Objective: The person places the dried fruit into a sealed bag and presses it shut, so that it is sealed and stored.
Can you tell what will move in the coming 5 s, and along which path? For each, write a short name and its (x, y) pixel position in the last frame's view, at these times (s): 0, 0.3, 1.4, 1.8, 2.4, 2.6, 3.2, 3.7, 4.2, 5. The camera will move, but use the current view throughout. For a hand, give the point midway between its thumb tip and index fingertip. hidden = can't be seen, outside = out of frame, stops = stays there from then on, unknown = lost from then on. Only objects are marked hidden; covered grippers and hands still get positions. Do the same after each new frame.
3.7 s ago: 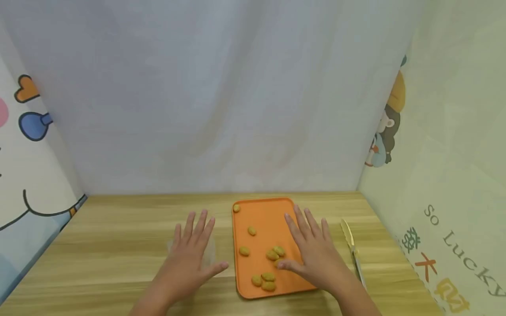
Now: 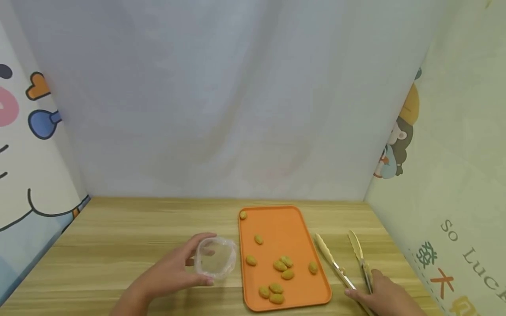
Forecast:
yellow-tipped metal tongs: (351, 268) (352, 268) (355, 264) (356, 263) (357, 254) (356, 247) (345, 236) (332, 233) (326, 238) (313, 249)
right hand: (349, 278) (347, 283) (354, 267) (353, 264) (355, 254) (353, 245) (339, 235) (326, 230) (319, 240) (309, 252)

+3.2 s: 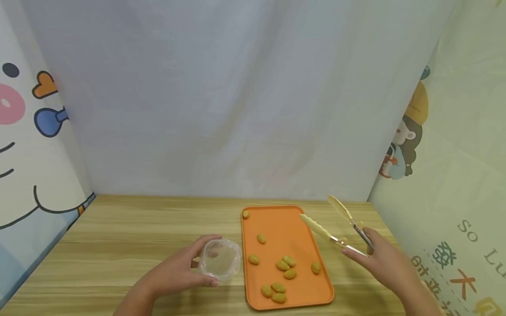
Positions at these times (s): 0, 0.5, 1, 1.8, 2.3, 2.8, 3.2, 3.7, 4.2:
yellow-tipped metal tongs: (349, 235) (336, 231) (328, 237) (315, 249) (303, 262) (296, 265) (293, 266) stops
right hand: (344, 235) (331, 230) (324, 239) (313, 252) (303, 264) (299, 267) (297, 270) stops

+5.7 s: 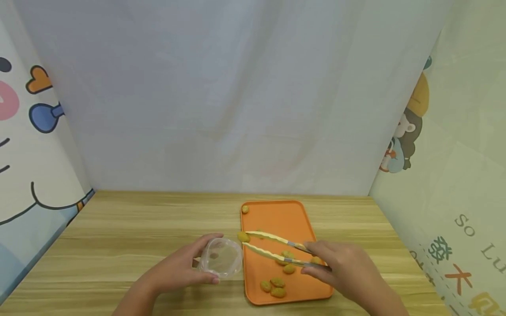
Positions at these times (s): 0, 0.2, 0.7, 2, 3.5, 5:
small clear plastic container: (221, 258) (222, 258) (220, 257) (220, 258) (229, 276) (229, 276)
yellow-tipped metal tongs: (290, 252) (287, 255) (279, 261) (287, 251) (316, 249) (301, 249)
almond: (244, 237) (239, 241) (230, 248) (219, 257) (226, 274) (227, 275)
left hand: (220, 249) (221, 249) (219, 249) (219, 251) (228, 267) (229, 268)
right hand: (296, 255) (294, 257) (286, 262) (292, 254) (317, 249) (305, 252)

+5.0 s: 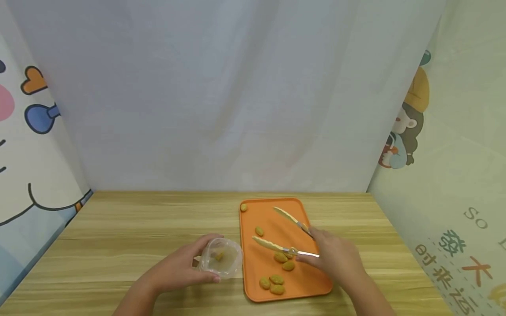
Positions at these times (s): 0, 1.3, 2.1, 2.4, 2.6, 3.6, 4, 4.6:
almond: (259, 231) (259, 231) (260, 230) (261, 230) (261, 228) (262, 223) (257, 222) (247, 231)

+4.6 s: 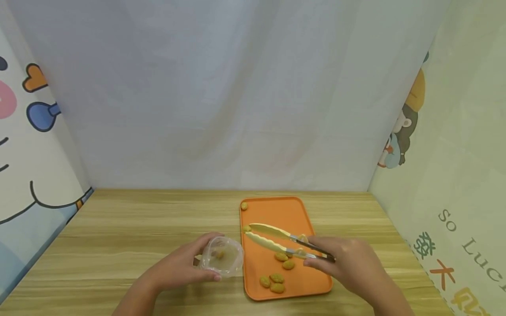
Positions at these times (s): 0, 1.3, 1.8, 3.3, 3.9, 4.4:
small clear plastic container: (223, 256) (223, 256) (216, 244) stops
yellow-tipped metal tongs: (293, 245) (278, 262) (271, 245) (303, 228) (311, 235) (328, 249)
almond: (247, 229) (228, 254) hidden hidden hidden hidden
left hand: (221, 249) (222, 249) (215, 236) stops
right hand: (299, 247) (284, 262) (277, 245) (304, 228) (310, 235) (329, 248)

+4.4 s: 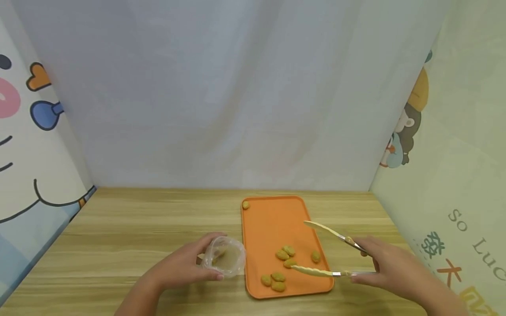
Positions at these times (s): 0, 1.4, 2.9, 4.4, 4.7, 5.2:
yellow-tipped metal tongs: (341, 257) (353, 264) (350, 264) (334, 263) (329, 264) (317, 262)
almond: (315, 256) (315, 256) (315, 255) (292, 248) (285, 248) (272, 247)
right hand: (341, 257) (352, 264) (351, 265) (338, 262) (333, 263) (322, 262)

